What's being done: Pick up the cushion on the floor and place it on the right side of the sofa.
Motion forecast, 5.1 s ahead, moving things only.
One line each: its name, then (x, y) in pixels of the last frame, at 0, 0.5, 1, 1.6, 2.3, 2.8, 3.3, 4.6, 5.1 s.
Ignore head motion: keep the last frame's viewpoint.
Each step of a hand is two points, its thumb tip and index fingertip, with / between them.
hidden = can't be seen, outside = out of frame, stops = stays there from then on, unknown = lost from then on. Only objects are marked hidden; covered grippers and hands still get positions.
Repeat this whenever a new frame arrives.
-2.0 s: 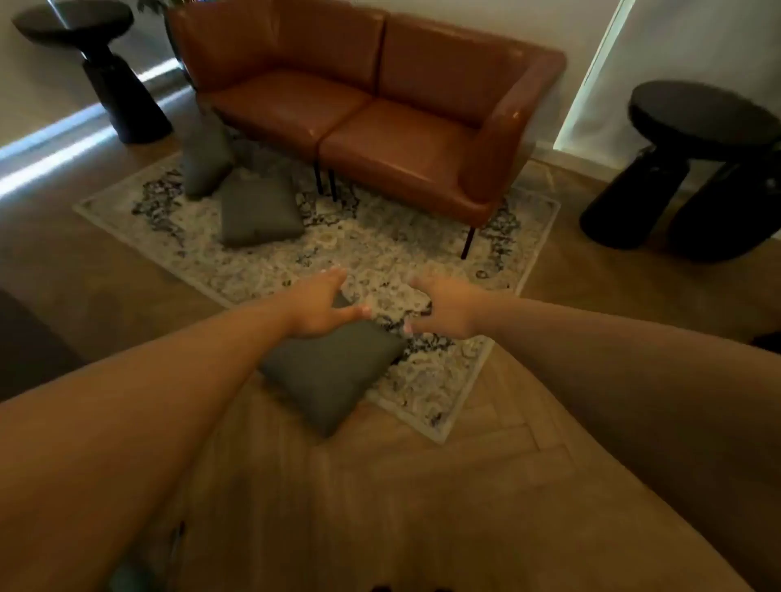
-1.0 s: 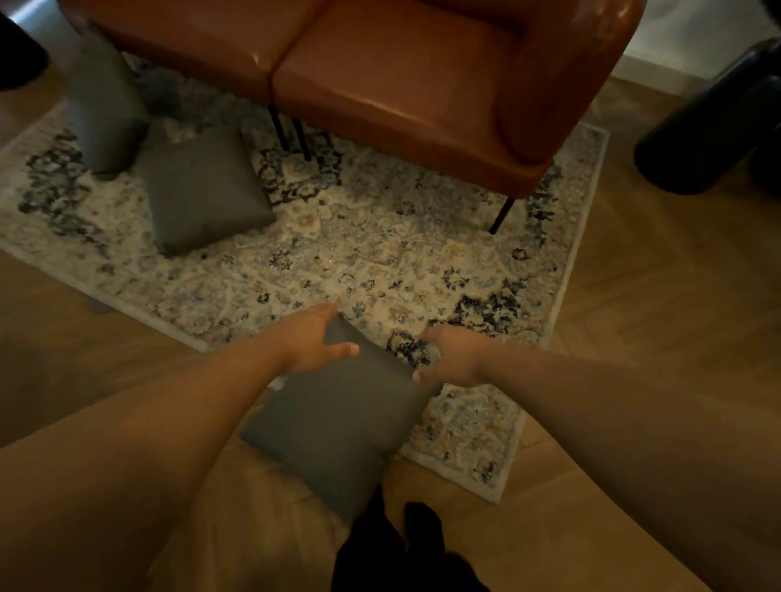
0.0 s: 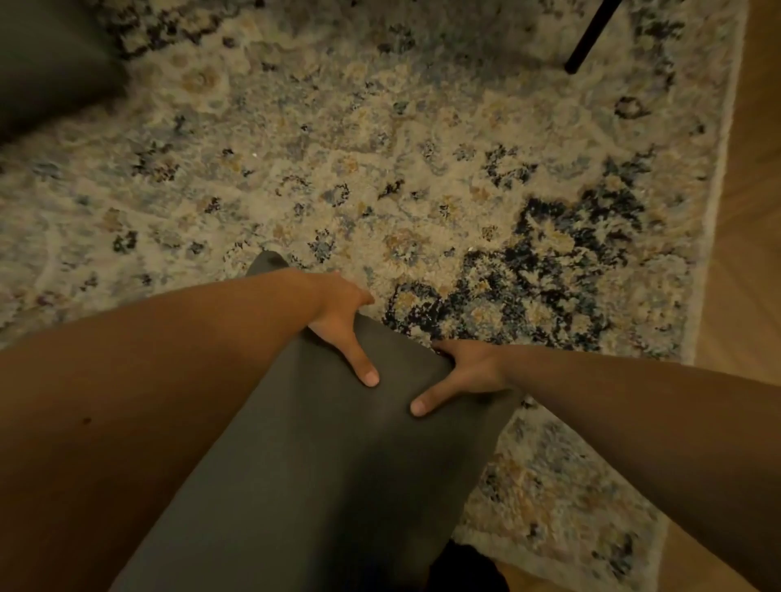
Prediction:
gray square cushion: (336, 464) (313, 483) hidden hidden hidden hidden hidden hidden hidden
left hand: (380, 381)/(374, 306) (353, 422)/(317, 335) unknown
right hand: (410, 408)/(424, 350) (384, 456)/(421, 380) unknown

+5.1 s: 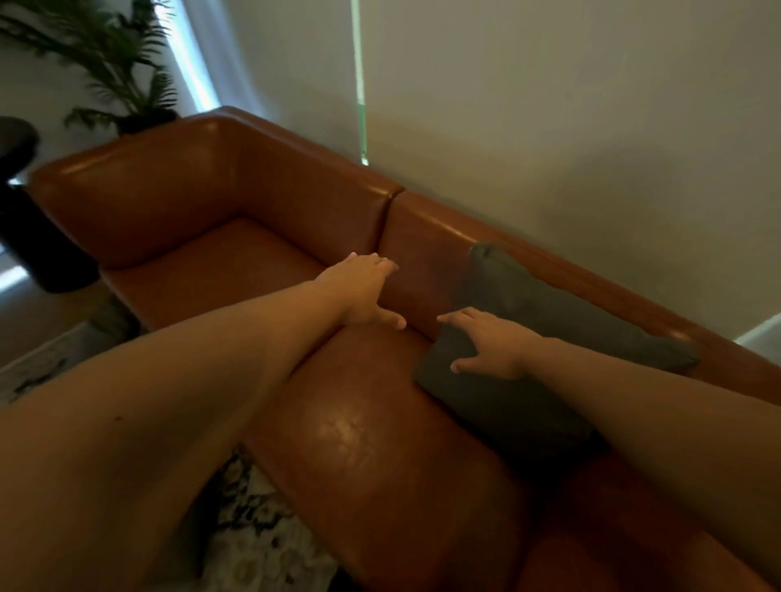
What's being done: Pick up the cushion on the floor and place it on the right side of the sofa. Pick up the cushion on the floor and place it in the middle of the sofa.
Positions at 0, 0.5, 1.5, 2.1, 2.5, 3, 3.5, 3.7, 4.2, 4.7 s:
gray square cushion: (183, 549) (183, 549) (183, 549) (183, 549) (183, 549) (174, 520) (147, 525) (138, 520) (83, 415) outside
left hand: (408, 323)/(396, 260) (169, 384)/(163, 315) outside (55, 462)/(70, 429) (132, 459)/(140, 428) (138, 453)/(158, 434) (97, 474)/(117, 458) (77, 485)/(103, 455) (3, 421)/(25, 385) outside
right hand: (449, 368)/(436, 314) (225, 421)/(222, 369) (20, 421)/(48, 385) (76, 463)/(114, 432) (138, 463)/(163, 425) (151, 450)/(183, 421) (116, 472)/(159, 447) (103, 484)/(139, 446) (35, 423)/(72, 370) outside

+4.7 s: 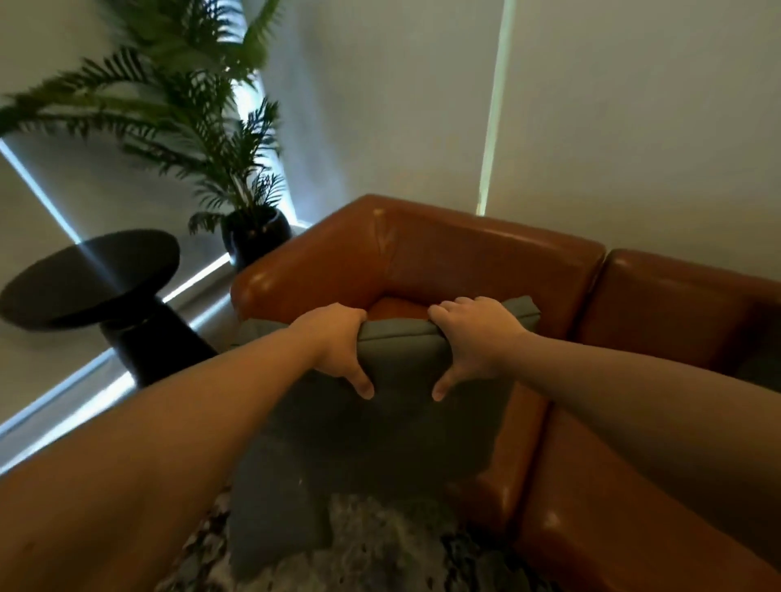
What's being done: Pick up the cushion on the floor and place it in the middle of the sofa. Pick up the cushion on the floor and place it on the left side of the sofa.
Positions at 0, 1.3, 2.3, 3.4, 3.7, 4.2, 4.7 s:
gray square cushion: (388, 403) (636, 302) (641, 300) (713, 378) stops
left hand: (375, 395)/(371, 341) (633, 280)/(632, 259) (631, 271)/(626, 235) (354, 337)/(330, 283) (233, 405)/(212, 349) (178, 392)/(177, 357) (189, 375)/(216, 345)
right hand: (431, 403)/(429, 330) (673, 296)/(687, 265) (670, 290)/(678, 254) (404, 341)/(380, 306) (290, 403)/(269, 366) (241, 395)/(239, 370) (239, 392)/(265, 372)

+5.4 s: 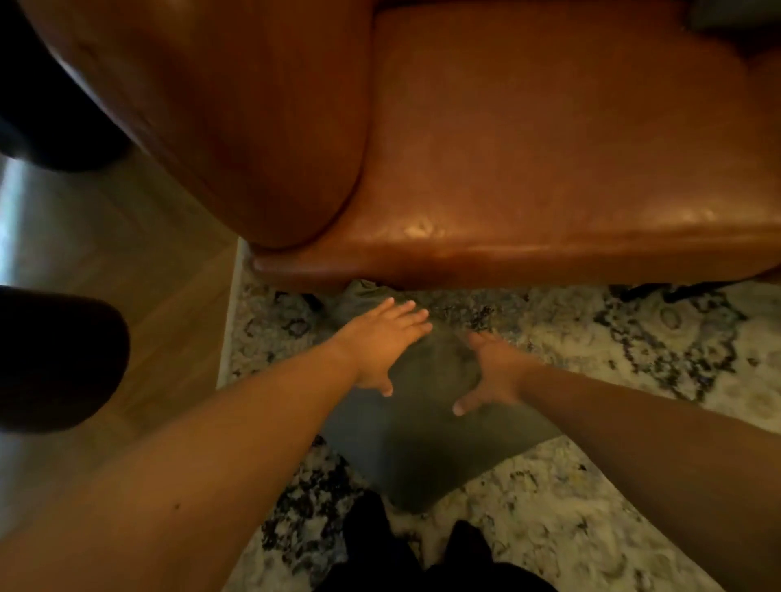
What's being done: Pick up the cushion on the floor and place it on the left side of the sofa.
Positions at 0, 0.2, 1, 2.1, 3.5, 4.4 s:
gray square cushion: (421, 409) (421, 401) (476, 381) outside outside outside
left hand: (394, 393)/(433, 315) (400, 386)/(444, 314) (443, 395)/(464, 293) outside outside outside
right hand: (452, 413)/(459, 330) (454, 417)/(469, 332) (556, 414)/(543, 325) outside outside outside

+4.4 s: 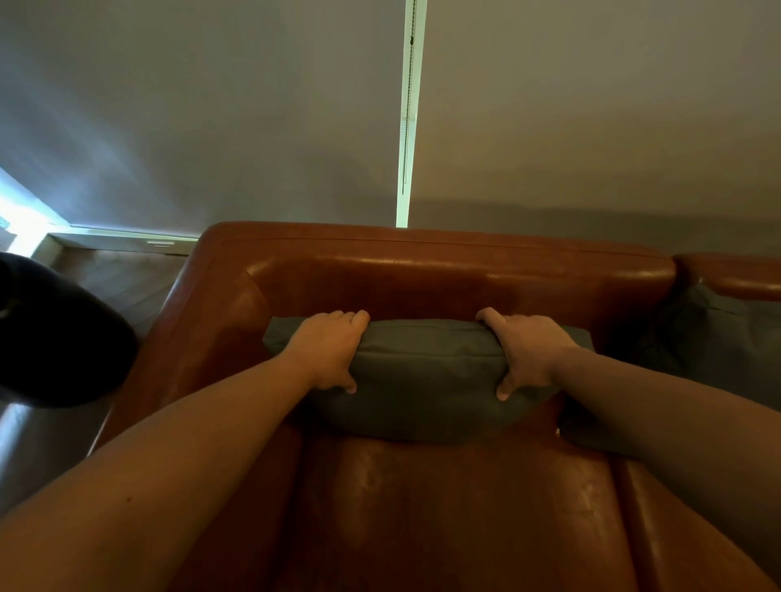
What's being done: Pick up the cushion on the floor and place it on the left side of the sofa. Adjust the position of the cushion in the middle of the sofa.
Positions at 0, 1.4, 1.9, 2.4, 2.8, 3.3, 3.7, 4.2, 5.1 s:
gray square cushion: (708, 354) (708, 354) (708, 354) (708, 354) (708, 354) (708, 354) (708, 354) (708, 354) (663, 379)
gray square cushion: (425, 376) (424, 377) (421, 375) (421, 370) (417, 372) (409, 371) stops
left hand: (358, 392)/(366, 326) (351, 386)/(356, 327) (372, 400)/(379, 303) (374, 364)/(367, 306) (367, 365)/(361, 299) (484, 374)/(481, 291) (712, 445)/(691, 341) outside outside
right hand: (499, 406)/(476, 322) (498, 386)/(486, 320) (461, 408)/(440, 299) (463, 363)/(472, 321) (481, 357)/(492, 306) (566, 394)/(576, 331) outside outside outside

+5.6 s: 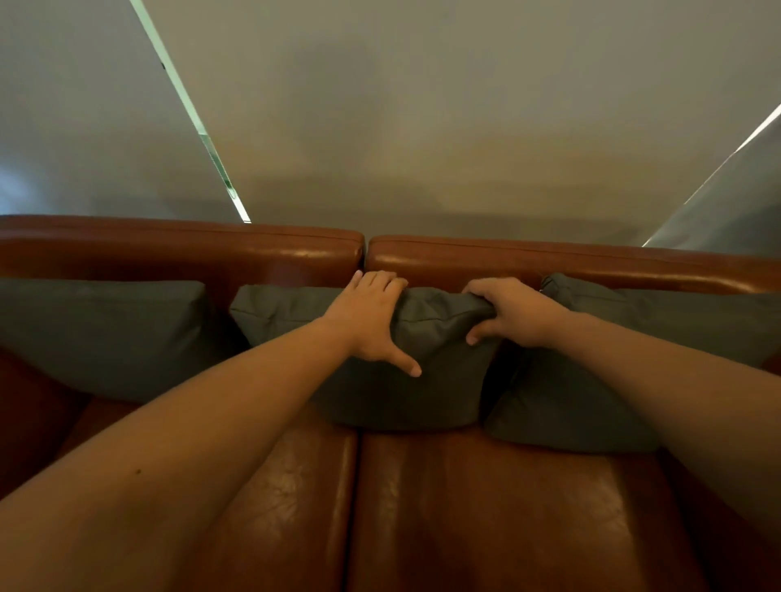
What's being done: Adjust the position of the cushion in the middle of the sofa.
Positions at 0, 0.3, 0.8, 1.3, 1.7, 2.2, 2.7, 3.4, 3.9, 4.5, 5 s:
gray square cushion: (384, 360) (383, 371) (314, 396) (297, 412) (261, 442) (265, 420) (321, 403) (372, 360) (371, 363) (369, 359) (365, 357)
left hand: (422, 374)/(407, 280) (377, 363)/(357, 309) (300, 377)/(286, 284) (208, 446)/(215, 368) (174, 512)/(177, 397) (196, 464)/(193, 368) (247, 434)/(256, 349) (319, 356)/(325, 301) (317, 355)/(324, 303) (293, 352)/(302, 296) (318, 356)/(325, 279)
right hand: (464, 342)/(455, 310) (406, 341)/(395, 239) (330, 407)/(311, 324) (311, 432)/(293, 353) (270, 470)/(243, 383) (269, 439)/(256, 359) (330, 423)/(333, 341) (391, 355)/(399, 307) (387, 355)/(395, 307) (401, 349)/(409, 308) (333, 356)/(343, 281)

